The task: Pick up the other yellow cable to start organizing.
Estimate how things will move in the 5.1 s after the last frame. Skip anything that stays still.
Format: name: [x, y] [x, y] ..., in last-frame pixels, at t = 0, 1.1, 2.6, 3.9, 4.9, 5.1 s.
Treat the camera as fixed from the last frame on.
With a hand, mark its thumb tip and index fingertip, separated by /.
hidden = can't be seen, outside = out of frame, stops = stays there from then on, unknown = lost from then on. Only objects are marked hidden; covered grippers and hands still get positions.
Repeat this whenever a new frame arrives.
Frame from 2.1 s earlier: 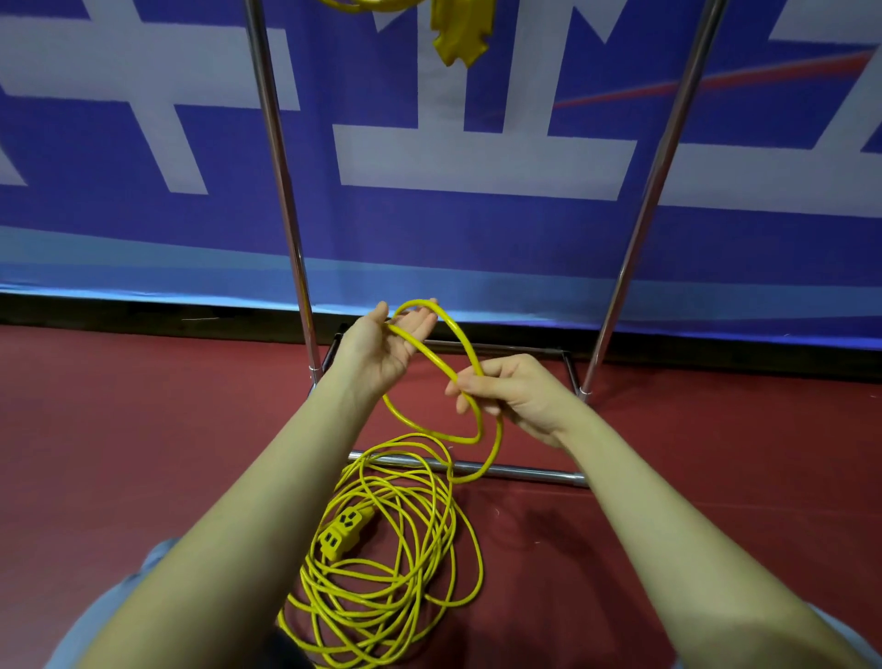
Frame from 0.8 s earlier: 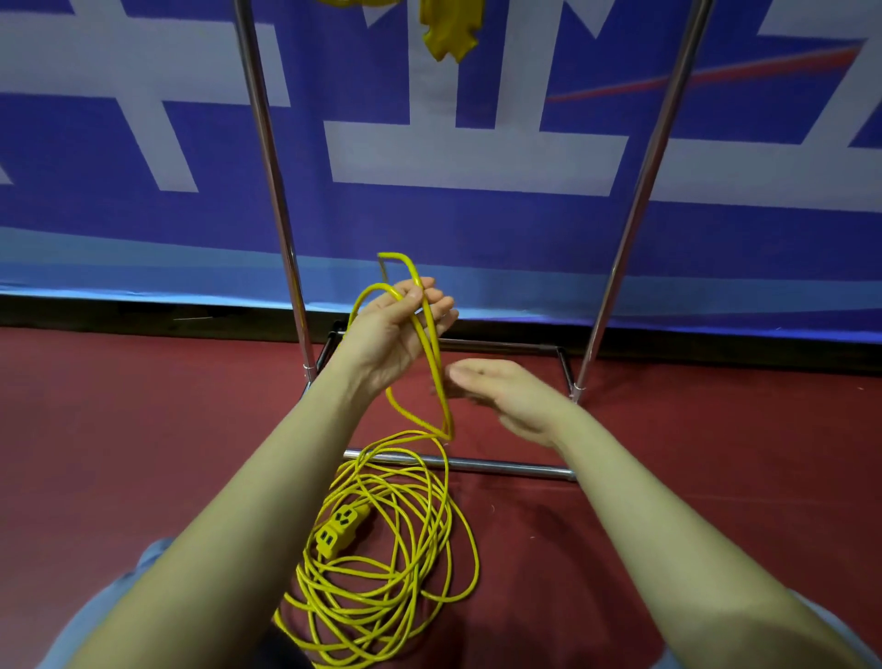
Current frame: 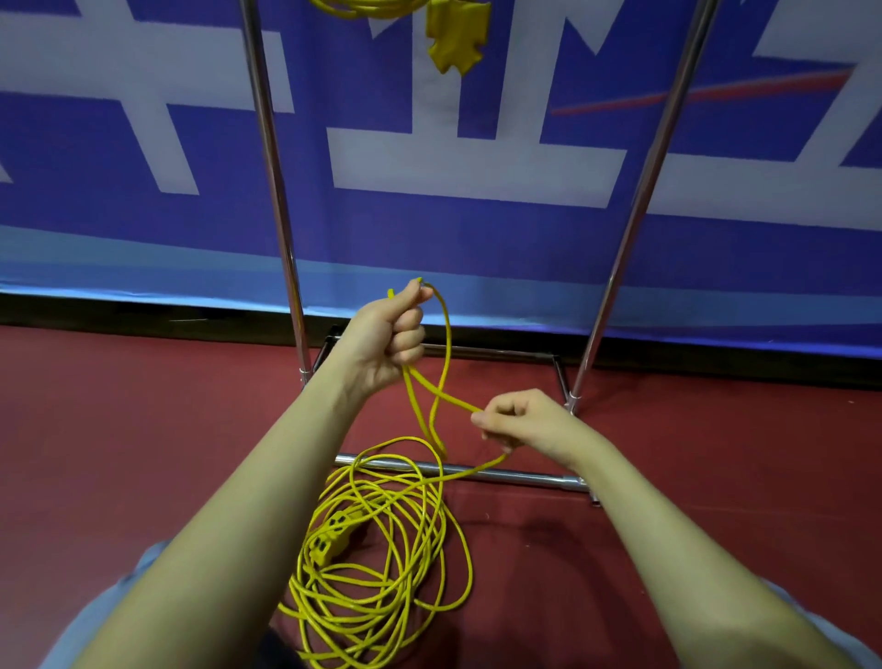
yellow extension cord: [411, 486] [426, 487] [407, 485] [416, 475] [429, 467] [419, 466]
left hand: [415, 285]/[429, 297] [458, 328]/[466, 356] [433, 317]/[456, 344] [435, 304]/[460, 307] [438, 303]/[453, 312] [418, 297]/[446, 306]
right hand: [468, 416]/[483, 437] [519, 355]/[502, 357] [499, 336]/[487, 342] [479, 356]/[471, 363] [464, 380]/[469, 416] [490, 369]/[492, 374]

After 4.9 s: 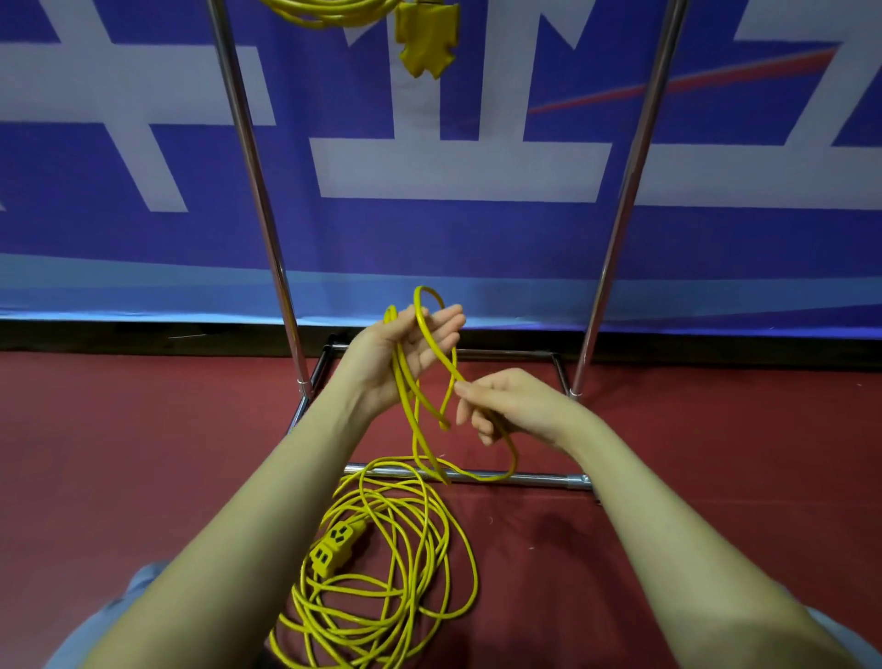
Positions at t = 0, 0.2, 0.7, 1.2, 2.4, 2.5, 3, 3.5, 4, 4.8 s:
yellow extension cord: [418, 476] [409, 475] [412, 481] [407, 478] [404, 472] [405, 472] [403, 470] [371, 486] [420, 483] [401, 472]
left hand: [421, 308]/[435, 317] [401, 303]/[429, 312] [419, 328]/[443, 342] [401, 303]/[431, 313] [387, 290]/[394, 308] [387, 292]/[396, 313] [391, 298]/[413, 307] [398, 313]/[412, 333] [475, 402]/[495, 409] [407, 318]/[432, 320]
right hand: [450, 385]/[457, 422] [478, 372]/[479, 378] [443, 364]/[445, 386] [459, 379]/[452, 396] [459, 418]/[462, 437] [476, 411]/[480, 423] [491, 413]/[500, 432] [504, 353]/[495, 363] [539, 293]/[506, 306] [451, 363]/[444, 378]

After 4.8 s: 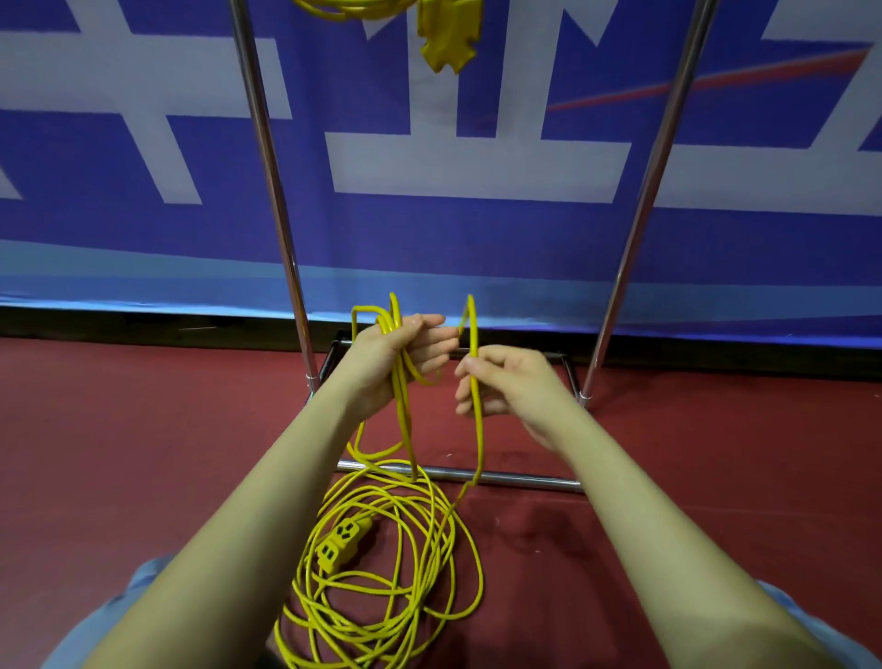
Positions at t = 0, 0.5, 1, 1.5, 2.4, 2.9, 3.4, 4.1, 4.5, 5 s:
yellow extension cord: [412, 472] [442, 481] [432, 471] [410, 478] [429, 473] [425, 474] [420, 481] [391, 491] [393, 496] [386, 498]
left hand: [422, 316]/[447, 319] [495, 398]/[510, 394] [456, 319]/[465, 311] [436, 350]/[455, 350] [451, 315]/[464, 308] [430, 305]/[450, 313] [406, 290]/[421, 305] [454, 334]/[438, 361] [444, 348]/[431, 377] [456, 365]/[439, 400]
right hand: [465, 363]/[458, 378] [539, 300]/[526, 302] [480, 395]/[467, 395] [488, 359]/[492, 359] [455, 406]/[465, 405] [464, 367]/[456, 386] [462, 387]/[458, 410] [482, 352]/[501, 314] [467, 378]/[470, 372] [456, 359]/[439, 381]

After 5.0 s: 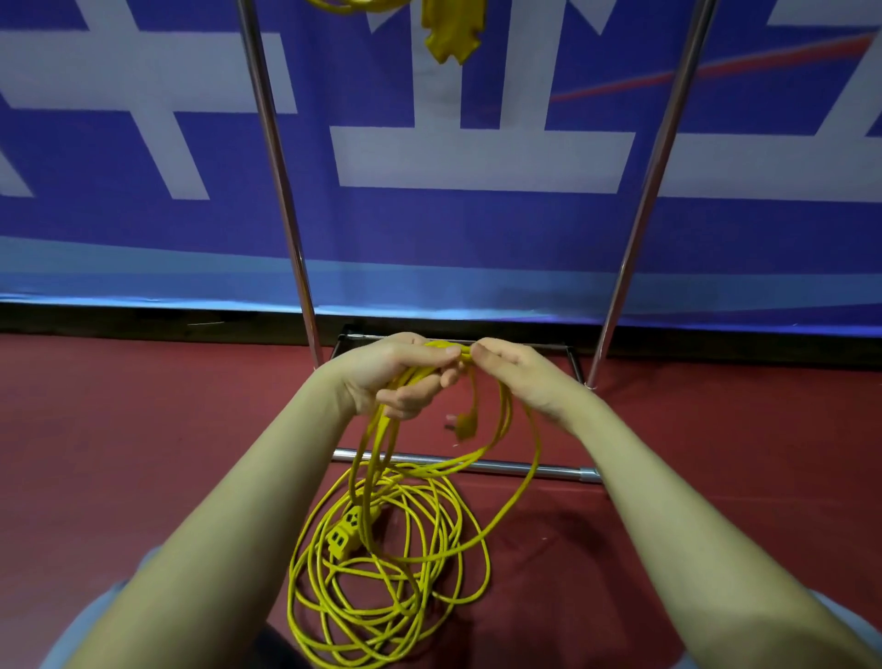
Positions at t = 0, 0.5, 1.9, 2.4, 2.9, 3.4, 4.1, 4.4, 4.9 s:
yellow extension cord: [397, 480] [401, 479] [411, 474] [412, 474] [408, 472] [410, 479] [424, 467] [428, 441] [441, 447]
left hand: [464, 350]/[448, 384] [447, 358]/[428, 368] [394, 354]/[380, 376] [389, 325]/[369, 365] [386, 309]/[350, 353] [418, 335]/[427, 402] [457, 302]/[467, 334] [445, 280]/[449, 289] [427, 269]/[431, 273]
right hand: [464, 345]/[447, 368] [494, 335]/[523, 355] [578, 328]/[603, 376] [584, 331]/[602, 383] [581, 329]/[602, 382] [557, 321]/[582, 367] [523, 315]/[520, 311] [480, 358]/[484, 363] [469, 374]/[461, 376]

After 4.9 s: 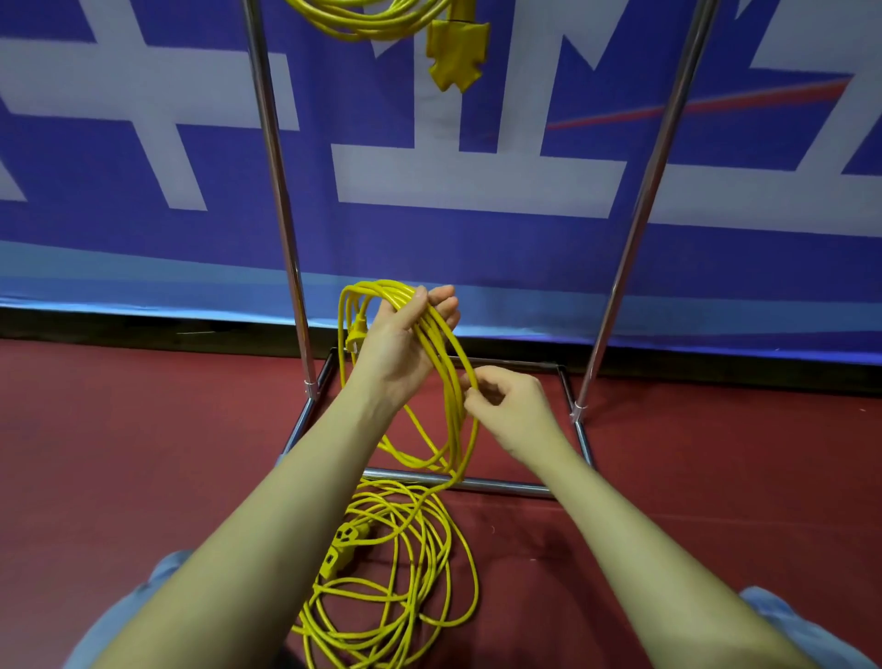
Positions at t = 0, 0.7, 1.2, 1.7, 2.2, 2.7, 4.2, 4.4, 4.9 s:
yellow extension cord: [434, 466] [424, 475] [385, 481] [422, 492] [440, 463] [395, 463] [425, 460] [434, 462] [395, 465]
left hand: [426, 288]/[430, 293] [403, 261]/[419, 280] [421, 304]/[428, 345] [487, 408]/[507, 404] [454, 315]/[462, 306] [457, 366]/[480, 368] [466, 355]/[478, 350] [449, 322]/[456, 314] [431, 325]/[457, 338]
right hand: [464, 392]/[456, 395] [461, 397]/[458, 413] [512, 395]/[510, 415] [552, 299]/[513, 311] [475, 364]/[467, 386] [517, 317]/[510, 319] [512, 323]/[508, 325] [453, 388]/[444, 387] [452, 361]/[445, 375]

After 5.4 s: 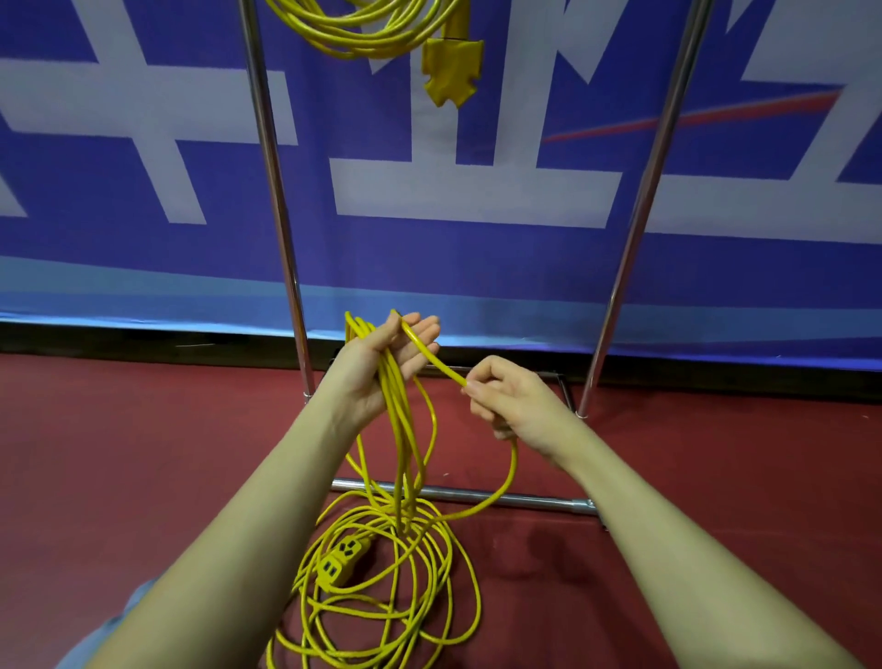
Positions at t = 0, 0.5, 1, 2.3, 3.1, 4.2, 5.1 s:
yellow extension cord: [409, 483] [408, 492] [397, 493] [388, 499] [430, 492] [436, 487] [419, 486]
left hand: [400, 314]/[421, 321] [393, 310]/[404, 319] [397, 303]/[403, 327] [463, 416]/[474, 424] [450, 350]/[460, 336] [481, 361]/[495, 353] [445, 346]/[461, 339]
right hand: [463, 384]/[469, 392] [447, 419]/[449, 441] [442, 423]/[452, 452] [503, 345]/[474, 378] [470, 424]/[453, 422] [527, 338]/[514, 356] [492, 351]/[499, 351]

